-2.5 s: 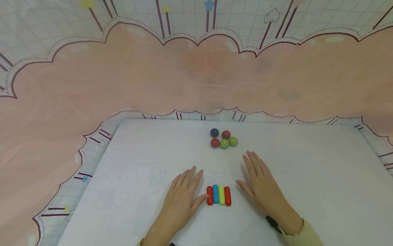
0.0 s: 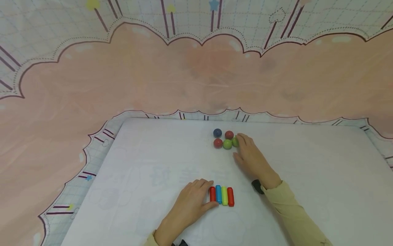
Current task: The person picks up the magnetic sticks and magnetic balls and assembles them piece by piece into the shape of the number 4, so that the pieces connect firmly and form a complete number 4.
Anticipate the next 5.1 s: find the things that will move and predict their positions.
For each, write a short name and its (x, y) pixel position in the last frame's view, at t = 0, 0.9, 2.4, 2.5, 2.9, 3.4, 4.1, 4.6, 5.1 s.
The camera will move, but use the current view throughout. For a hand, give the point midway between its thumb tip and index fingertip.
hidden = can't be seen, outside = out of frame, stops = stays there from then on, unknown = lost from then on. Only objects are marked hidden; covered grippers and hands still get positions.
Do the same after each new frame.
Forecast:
red magnetic stick: (212, 195) (212, 195) (209, 194) (208, 194) (207, 192) (206, 190) (205, 185) (204, 183) (204, 179)
green magnetic ball: (236, 142) (236, 142) (238, 143) (237, 143) (239, 143) (240, 145) (241, 148) (243, 150) (244, 152)
left hand: (211, 194) (211, 198) (207, 196) (207, 196) (206, 194) (204, 191) (203, 185) (202, 183) (202, 179)
right hand: (231, 144) (231, 143) (234, 142) (234, 142) (234, 143) (235, 144) (237, 148) (238, 150) (238, 153)

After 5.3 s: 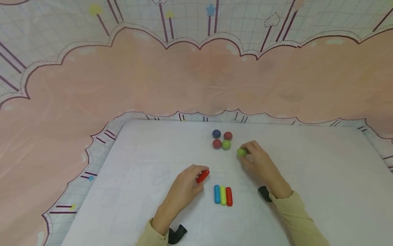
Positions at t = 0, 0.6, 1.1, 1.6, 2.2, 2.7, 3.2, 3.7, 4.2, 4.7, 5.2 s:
red magnetic stick: (203, 177) (205, 172) (207, 169) (209, 167) (210, 166) (213, 165) (215, 166) (216, 166) (217, 166) stops
green magnetic ball: (241, 153) (240, 155) (239, 157) (236, 159) (232, 161) (229, 162) (228, 163) (229, 163) (230, 163) stops
left hand: (201, 176) (203, 172) (204, 170) (207, 168) (209, 166) (210, 166) (212, 167) (213, 167) (215, 167) (214, 166) (211, 162)
right hand: (236, 154) (235, 157) (233, 159) (231, 162) (227, 163) (224, 164) (223, 165) (223, 165) (223, 165) stops

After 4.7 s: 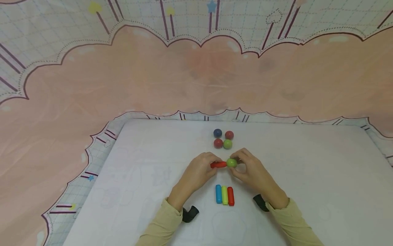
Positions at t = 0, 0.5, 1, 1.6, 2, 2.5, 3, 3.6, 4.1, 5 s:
red magnetic stick: (219, 165) (221, 165) (223, 165) (225, 166) stops
green magnetic ball: (232, 163) (234, 163) (236, 164) (238, 165) stops
left hand: (216, 166) (212, 162) (210, 156) (209, 151) (210, 147) (211, 144) (212, 142) stops
right hand: (226, 165) (228, 165) (230, 166) (232, 167) stops

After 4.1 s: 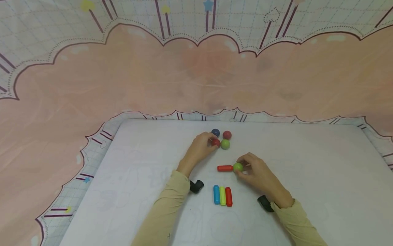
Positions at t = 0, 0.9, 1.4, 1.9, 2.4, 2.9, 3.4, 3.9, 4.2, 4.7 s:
red magnetic ball: (216, 143) (214, 143) (211, 145) (208, 147) (207, 152) (205, 156) (206, 161) (205, 164) stops
left hand: (213, 143) (212, 143) (208, 144) (205, 146) (204, 152) (202, 156) (203, 161) (202, 164) stops

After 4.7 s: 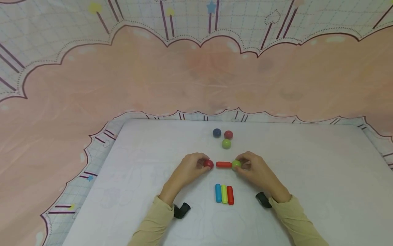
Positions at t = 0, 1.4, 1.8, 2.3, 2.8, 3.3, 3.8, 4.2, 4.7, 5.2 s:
left hand: (206, 165) (207, 165) (206, 165) (203, 168) (207, 177) (212, 187) (215, 193) stops

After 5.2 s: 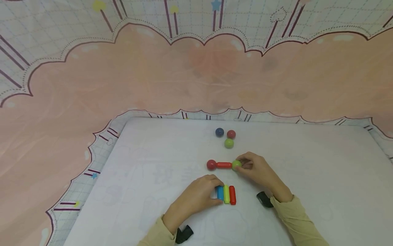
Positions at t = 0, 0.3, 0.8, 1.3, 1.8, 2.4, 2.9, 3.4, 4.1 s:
blue magnetic stick: (220, 193) (219, 192) (218, 188) (217, 186) (214, 182) (212, 174) (211, 167) (208, 158) (208, 152)
left hand: (219, 194) (219, 193) (217, 190) (216, 188) (214, 183) (211, 176) (209, 169) (207, 161) (206, 156)

